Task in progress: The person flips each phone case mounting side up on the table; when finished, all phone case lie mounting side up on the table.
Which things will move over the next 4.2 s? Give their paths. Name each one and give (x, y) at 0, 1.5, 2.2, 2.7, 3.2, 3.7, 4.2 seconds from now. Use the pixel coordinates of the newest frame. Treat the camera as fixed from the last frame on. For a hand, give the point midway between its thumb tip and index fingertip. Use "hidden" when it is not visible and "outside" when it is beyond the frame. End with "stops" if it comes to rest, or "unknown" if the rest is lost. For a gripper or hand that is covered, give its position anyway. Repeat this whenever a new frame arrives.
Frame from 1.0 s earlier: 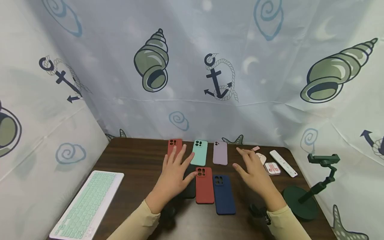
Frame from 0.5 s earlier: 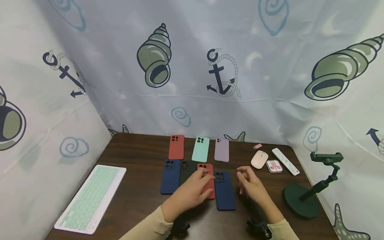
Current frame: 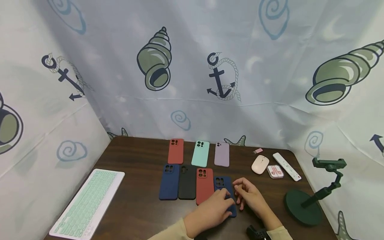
navy blue phone case: (225, 195) (225, 193) (230, 194) (231, 193) (229, 191) (228, 185) (231, 187)
left hand: (228, 208) (229, 212) (231, 208) (234, 205) (231, 200) (226, 194) (222, 194)

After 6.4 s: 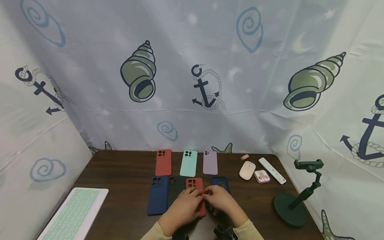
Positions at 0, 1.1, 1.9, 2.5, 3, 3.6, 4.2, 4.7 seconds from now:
red phone case: (196, 193) (196, 192) (201, 191) (198, 190) (197, 189) (199, 189) (202, 190) (204, 195)
left hand: (200, 205) (200, 202) (203, 198) (200, 191) (198, 191) (193, 188) (194, 193) (195, 204)
right hand: (197, 195) (198, 192) (200, 186) (197, 186) (196, 198) (197, 196) (203, 193) (206, 195)

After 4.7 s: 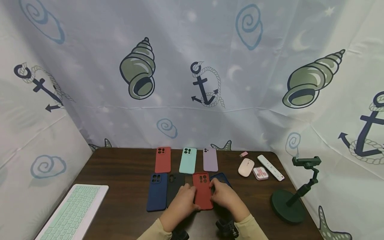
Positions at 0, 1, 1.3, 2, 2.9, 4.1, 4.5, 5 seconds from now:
black phone case: (175, 187) (177, 190) (177, 190) (178, 190) (177, 193) stops
navy blue phone case: (157, 192) (157, 192) (157, 192) (157, 192) (143, 189) (139, 193) stops
left hand: (194, 200) (174, 182) (172, 184) (174, 188) (176, 191) (179, 184) (177, 176) (175, 173)
right hand: (205, 192) (176, 196) (175, 197) (177, 196) (170, 200) (170, 204) (169, 207) (172, 203)

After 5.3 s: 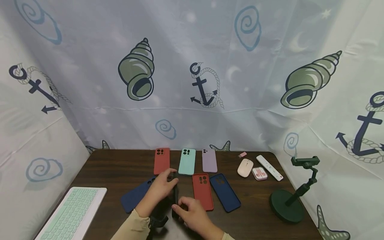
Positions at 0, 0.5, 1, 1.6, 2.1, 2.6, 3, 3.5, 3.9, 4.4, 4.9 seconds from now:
black phone case: (175, 195) (176, 192) (179, 192) (180, 192) (183, 189) (184, 181) stops
navy blue phone case: (139, 195) (139, 195) (139, 195) (139, 195) (139, 195) (144, 192) (146, 192) (147, 192) (150, 191) (151, 189) (151, 184)
left hand: (173, 174) (168, 175) (169, 181) (169, 182) (164, 186) (144, 190) (144, 191) (145, 191) (148, 190) (148, 187) (147, 184)
right hand: (170, 208) (170, 210) (172, 211) (172, 209) (167, 202) (157, 190) (155, 187) (157, 188) (158, 184) stops

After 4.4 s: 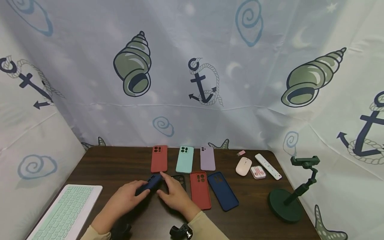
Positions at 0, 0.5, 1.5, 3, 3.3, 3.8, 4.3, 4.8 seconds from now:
navy blue phone case: (148, 187) (148, 183) (144, 192) (152, 199) stops
left hand: (145, 186) (143, 183) (135, 183) (145, 166) (150, 155) (152, 155) stops
right hand: (154, 180) (154, 180) (153, 185) (157, 165) (160, 158) (161, 161) (159, 161) (156, 157)

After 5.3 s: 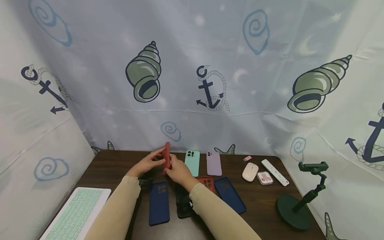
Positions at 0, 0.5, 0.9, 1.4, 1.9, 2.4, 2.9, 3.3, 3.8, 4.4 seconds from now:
left hand: (159, 154) (158, 152) (158, 151) (155, 149) (152, 149) (152, 155) (151, 154) (160, 153) (178, 161) (181, 167)
right hand: (163, 160) (163, 160) (159, 163) (158, 168) (161, 171) (162, 172) (165, 169) (177, 166) (190, 168) (190, 172)

